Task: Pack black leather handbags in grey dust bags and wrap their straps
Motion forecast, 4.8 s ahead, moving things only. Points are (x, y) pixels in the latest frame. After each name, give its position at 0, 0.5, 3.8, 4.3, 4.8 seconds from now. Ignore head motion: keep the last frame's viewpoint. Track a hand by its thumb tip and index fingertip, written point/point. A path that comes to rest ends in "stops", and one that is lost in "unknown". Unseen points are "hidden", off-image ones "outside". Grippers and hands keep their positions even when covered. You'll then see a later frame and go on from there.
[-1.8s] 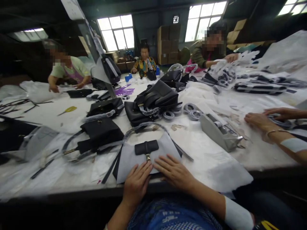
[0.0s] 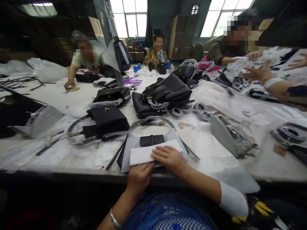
flat white foam pad: (154, 153) (155, 152) (172, 139) (166, 143) (159, 148)
bunch of white foam tubes: hidden hidden hidden outside (210, 188)
right hand: (159, 159)/(151, 155) (158, 166)/(151, 156) unknown

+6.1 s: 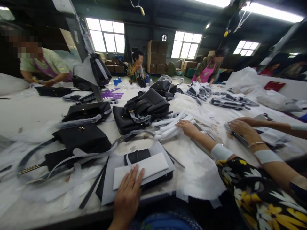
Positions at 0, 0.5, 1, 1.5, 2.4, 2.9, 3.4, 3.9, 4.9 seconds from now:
flat white foam pad: (141, 171) (141, 166) (142, 164) (142, 163) (142, 166) (141, 165) (142, 169) stops
single white foam tube: hidden (162, 135) (159, 212) (158, 182) hidden hidden hidden hidden hidden
thin white wrapping strip: (96, 155) (96, 155) (96, 155) (96, 155) (96, 155) (96, 155) (96, 155) (102, 153) (94, 158)
left hand: (136, 184)/(143, 170) (141, 184)/(144, 169) (140, 184)/(144, 168) (143, 189)/(144, 169) (139, 189)/(144, 169) (139, 185)/(144, 169) (139, 185)/(146, 172) (147, 184)/(150, 171) (141, 185)/(150, 170)
right hand: (185, 129)/(175, 126) (175, 139)/(172, 130) (167, 211)/(155, 205) (146, 194)/(141, 192) (172, 179)/(169, 175) (169, 181)/(166, 178) (163, 177)/(154, 173) (138, 156)/(123, 153) (165, 190)/(166, 195)

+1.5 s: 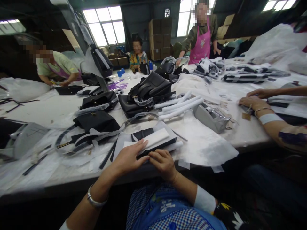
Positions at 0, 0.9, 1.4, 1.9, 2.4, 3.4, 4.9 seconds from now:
black handbag with grey cover: (145, 141) (143, 140) (143, 140) (143, 142) (143, 142) (143, 142) (137, 141)
flat white foam pad: (148, 140) (148, 142) (147, 142) (148, 144) (149, 145) (148, 144) (133, 137)
left hand: (147, 156)/(147, 142) (145, 157)/(148, 142) (144, 155)/(148, 142) (145, 154)/(150, 145) (151, 154)/(154, 144) (146, 154)/(153, 143) (142, 149)/(143, 136)
right hand: (150, 160)/(146, 159) (173, 149)/(171, 147) (171, 150)/(168, 148) (165, 148)/(156, 144) (142, 133)/(129, 130) (165, 155)/(167, 160) (163, 158)/(165, 144)

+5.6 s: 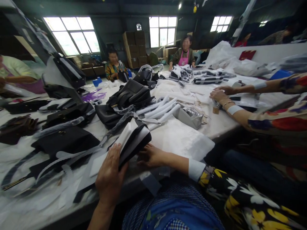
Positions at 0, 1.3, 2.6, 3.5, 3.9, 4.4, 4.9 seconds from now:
black handbag with grey cover: (120, 150) (121, 142) (122, 160) stops
flat white foam pad: (116, 146) (113, 136) (127, 157) (122, 161) (123, 161) stops
single white foam tube: (134, 144) (125, 141) hidden hidden hidden hidden hidden
left hand: (125, 159)/(118, 145) (120, 156)/(109, 142) (133, 169)/(137, 159) (130, 170)/(136, 158) (133, 170)/(136, 159) (143, 174)/(147, 159) (141, 173)/(146, 159)
right hand: (138, 162)/(135, 154) (137, 164)/(135, 147) (130, 129)/(133, 127) (147, 145)/(137, 149) (155, 153)/(140, 156) (156, 157)/(143, 154) (162, 178)/(154, 180)

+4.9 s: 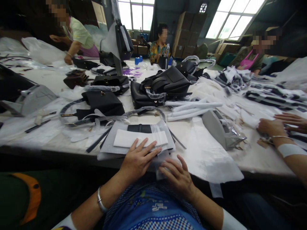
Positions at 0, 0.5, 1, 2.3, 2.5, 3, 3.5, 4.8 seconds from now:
left hand: (151, 158)/(161, 149) (153, 157)/(161, 148) (152, 156)/(161, 148) (152, 157)/(160, 147) (152, 157)/(160, 147) (149, 154)/(160, 147) (157, 155)/(159, 144) (154, 150)/(158, 145)
right hand: (169, 174)/(161, 171) (148, 134)/(149, 126) (164, 140)/(159, 134) (166, 170)/(159, 167) (163, 171)/(158, 171) (165, 190)/(162, 178) (162, 150)/(160, 147) (167, 188)/(158, 184)

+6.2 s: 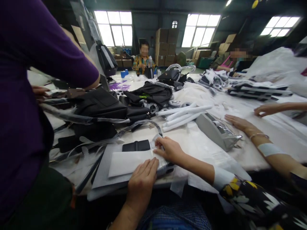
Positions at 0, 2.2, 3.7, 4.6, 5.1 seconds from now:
right hand: (155, 152)/(155, 146) (270, 160)/(257, 159) (153, 153)/(154, 144) (150, 156)/(151, 146) (153, 157)/(149, 148)

